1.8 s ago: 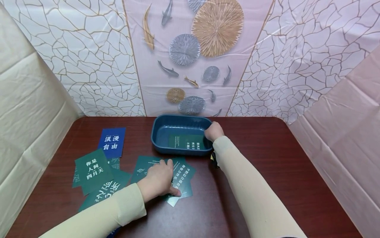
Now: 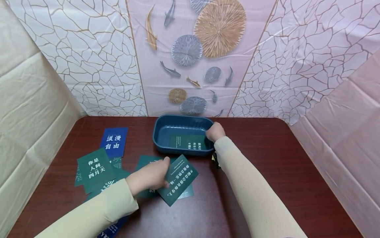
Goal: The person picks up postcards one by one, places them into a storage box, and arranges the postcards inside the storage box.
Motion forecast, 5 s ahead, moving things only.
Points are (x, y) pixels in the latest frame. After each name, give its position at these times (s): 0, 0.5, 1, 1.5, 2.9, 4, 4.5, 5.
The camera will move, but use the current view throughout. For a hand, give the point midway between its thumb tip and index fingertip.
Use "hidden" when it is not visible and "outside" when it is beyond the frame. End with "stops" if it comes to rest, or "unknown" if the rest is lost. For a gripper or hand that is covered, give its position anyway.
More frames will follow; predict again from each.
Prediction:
green postcard with two long lines of text: (176, 180) (176, 178) (177, 159) (183, 124) (189, 135) (191, 140) (190, 141) (190, 144)
left hand: (174, 174) (174, 169) (171, 151) (171, 125) (182, 132) (182, 136) (182, 139) (184, 141)

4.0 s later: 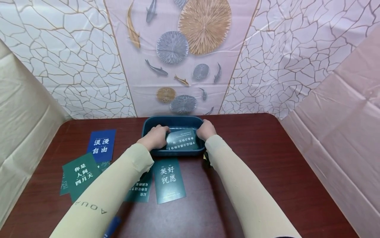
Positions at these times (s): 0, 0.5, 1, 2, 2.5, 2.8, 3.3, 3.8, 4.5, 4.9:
green postcard with two long lines of text: (181, 140) (178, 143) (179, 145) (174, 145) stops
left hand: (173, 136) (172, 139) (175, 141) (175, 134) (153, 137) (146, 153) (164, 166) (169, 171) (166, 174) (163, 167)

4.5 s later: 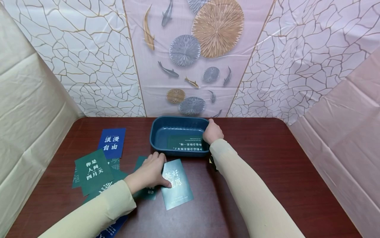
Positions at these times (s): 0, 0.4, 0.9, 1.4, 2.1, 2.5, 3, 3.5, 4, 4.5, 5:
green postcard reading 美好祝愿: (175, 183) (174, 183) (171, 181) (172, 171) (172, 143) (173, 135) (176, 133) (180, 133) (185, 138) stops
left hand: (173, 173) (171, 166) (168, 162) (168, 154) (161, 131) (163, 124) (169, 124) (175, 124) (179, 131) stops

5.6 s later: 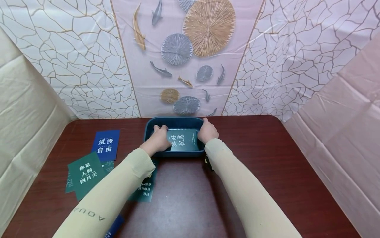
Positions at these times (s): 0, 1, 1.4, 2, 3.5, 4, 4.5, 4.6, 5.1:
left hand: (174, 135) (177, 139) (177, 140) (177, 140) (151, 168) (150, 171) stops

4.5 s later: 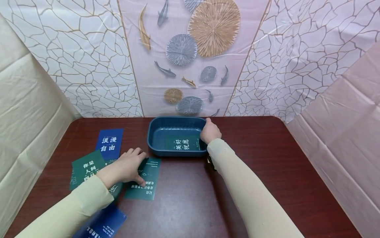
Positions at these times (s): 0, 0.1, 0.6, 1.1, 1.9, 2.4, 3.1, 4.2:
green postcard with small planet drawing: (144, 178) (144, 178) (143, 180) (143, 184) (143, 183) (149, 178) (163, 150) (165, 131)
left hand: (152, 169) (152, 169) (151, 170) (150, 172) (151, 161) (152, 156) (153, 136) (152, 125)

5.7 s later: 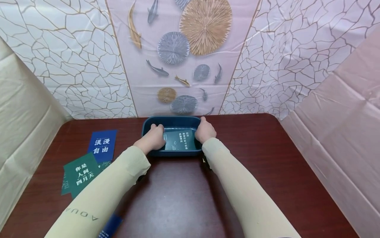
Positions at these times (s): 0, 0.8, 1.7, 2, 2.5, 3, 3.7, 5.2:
green postcard reading 你是人间四月天: (83, 175) (83, 175) (83, 175) (83, 175) (83, 175) (81, 178) (90, 167) (76, 178)
left hand: (169, 135) (172, 138) (170, 135) (160, 139) (114, 150) (90, 164) (93, 163) (89, 157)

